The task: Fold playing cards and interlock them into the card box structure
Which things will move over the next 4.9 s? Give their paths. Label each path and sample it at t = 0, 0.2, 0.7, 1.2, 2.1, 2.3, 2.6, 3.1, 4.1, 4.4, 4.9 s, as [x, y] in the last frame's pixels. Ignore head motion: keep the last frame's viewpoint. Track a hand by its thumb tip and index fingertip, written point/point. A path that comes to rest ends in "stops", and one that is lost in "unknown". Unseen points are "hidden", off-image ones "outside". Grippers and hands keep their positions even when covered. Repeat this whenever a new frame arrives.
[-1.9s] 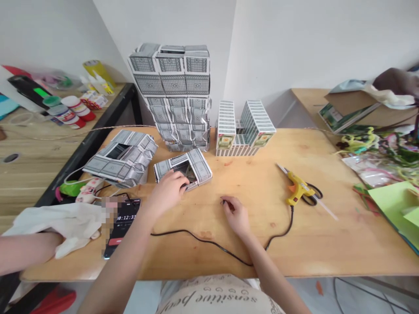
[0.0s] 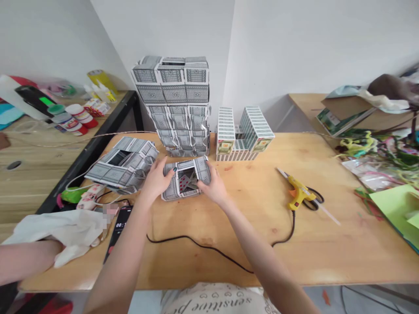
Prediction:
woven playing-card box: [186, 178] [193, 184] [193, 189] [181, 142] [153, 33] [154, 33] [154, 34] [161, 34] stops
woven playing-card box: [123, 163] [123, 163] [123, 163] [123, 163] [117, 158] [114, 156] [114, 156] [153, 174] [188, 197] [189, 192] [193, 185]
left hand: [173, 170]/[168, 159] [177, 177]/[171, 180] [183, 181]/[185, 181] unknown
right hand: [200, 182]/[207, 162] [207, 179]/[213, 158] [208, 200]/[204, 190] [215, 154]/[215, 156] [174, 43]/[170, 18] [176, 44]/[172, 19] [179, 49]/[169, 14] [182, 48]/[166, 13] [184, 192]/[186, 194] [185, 186]/[186, 188] [188, 179]/[191, 176]

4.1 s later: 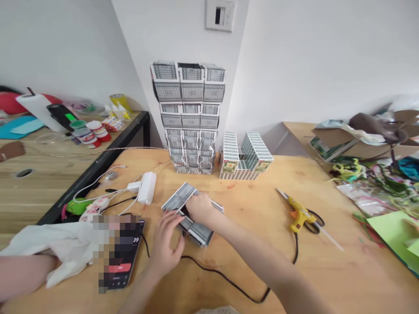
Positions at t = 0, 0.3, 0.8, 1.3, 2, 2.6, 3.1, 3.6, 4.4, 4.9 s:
woven playing-card box: [192, 214] [193, 208] [197, 201] [196, 202] [195, 201] [193, 197] [193, 195] [194, 195] [182, 186] [182, 186]
pair of red-and-white playing cards: hidden hidden hidden hidden hidden hidden hidden hidden [206, 203] [224, 200]
left hand: [180, 234]/[184, 218] [179, 203]/[176, 190] [185, 199]/[182, 190] [185, 198]/[182, 191] [187, 206]/[178, 192] [187, 204]/[179, 194] [189, 197]/[186, 189] [195, 187]/[195, 191] [198, 196]/[194, 199] [214, 207]/[216, 198]
right hand: [190, 208]/[191, 210] [191, 201]/[192, 203] [195, 194]/[197, 192] [199, 193]/[197, 194] [194, 196]/[193, 197] [193, 189]/[190, 188] [191, 189]/[190, 187] [200, 205]/[204, 179] [213, 198]/[208, 198] [227, 201]/[229, 192]

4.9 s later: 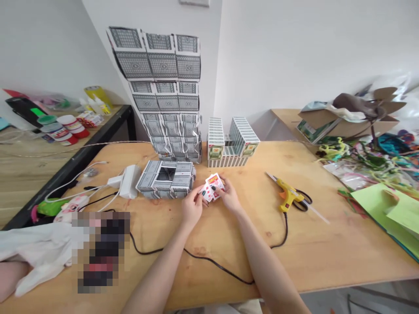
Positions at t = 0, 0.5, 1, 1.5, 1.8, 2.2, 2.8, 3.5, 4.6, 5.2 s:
left hand: [202, 195]/[204, 186] [206, 196]/[207, 197] [205, 192]/[206, 195] [204, 189]/[205, 189] [203, 191]/[203, 193] [204, 191]/[202, 197] [203, 189]/[204, 192] stops
right hand: [214, 188]/[217, 179] [213, 188]/[213, 188] [213, 188]/[212, 190] [212, 189]/[209, 187] [211, 189]/[209, 188] [212, 192]/[209, 190] [211, 190]/[209, 189] stops

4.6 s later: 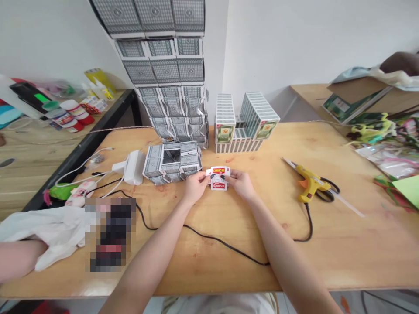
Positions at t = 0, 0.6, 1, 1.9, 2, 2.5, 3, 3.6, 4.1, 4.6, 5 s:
right hand: [223, 176]/[221, 173] [222, 176]/[220, 176] [222, 175]/[220, 174] [224, 176]/[222, 176] [224, 176]/[222, 176] [223, 179]/[225, 180] [222, 180]/[226, 180] [221, 181]/[224, 181] [219, 181]/[223, 182] [223, 174]/[222, 173] [226, 172]/[221, 171]

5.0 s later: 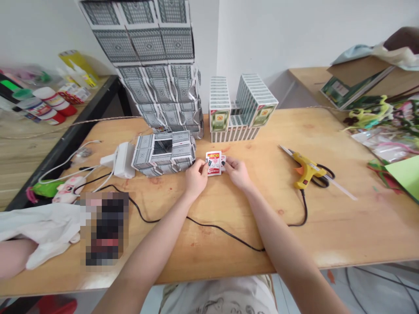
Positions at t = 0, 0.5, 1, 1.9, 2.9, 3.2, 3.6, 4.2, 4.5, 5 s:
left hand: [209, 166]/[208, 171] [211, 167]/[212, 169] [213, 169]/[213, 171] [208, 167]/[207, 170] [211, 165]/[208, 170] [211, 166]/[208, 171] [212, 166]/[208, 172] [210, 165]/[211, 168] [207, 164]/[210, 161] [207, 164]/[210, 158]
right hand: [222, 162]/[216, 161] [223, 165]/[219, 163] [225, 160]/[221, 165] [220, 164]/[218, 162] [229, 153]/[218, 159] [223, 155]/[213, 162] [220, 161]/[218, 168] stops

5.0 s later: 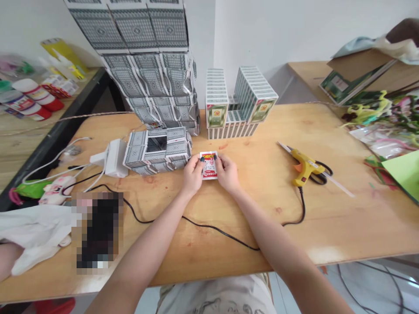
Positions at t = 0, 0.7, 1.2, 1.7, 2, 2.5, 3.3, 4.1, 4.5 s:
pair of red-and-white playing cards: [209, 166] [209, 166] [210, 167] [210, 166] [211, 166] [211, 165] [212, 168] [210, 173] [213, 174]
left hand: [204, 162]/[206, 156] [203, 162]/[207, 156] [205, 163]/[207, 156] [204, 162]/[204, 151] [204, 160]/[204, 152] [204, 161]/[207, 154] [204, 162]/[206, 160] [200, 164]/[203, 164] [205, 166]/[210, 164]
right hand: [216, 158]/[211, 158] [216, 160]/[211, 159] [216, 160]/[214, 154] [216, 158]/[212, 156] [216, 158]/[211, 154] [217, 158]/[212, 153] [218, 161]/[214, 158] [216, 157]/[214, 164] [215, 159]/[218, 167]

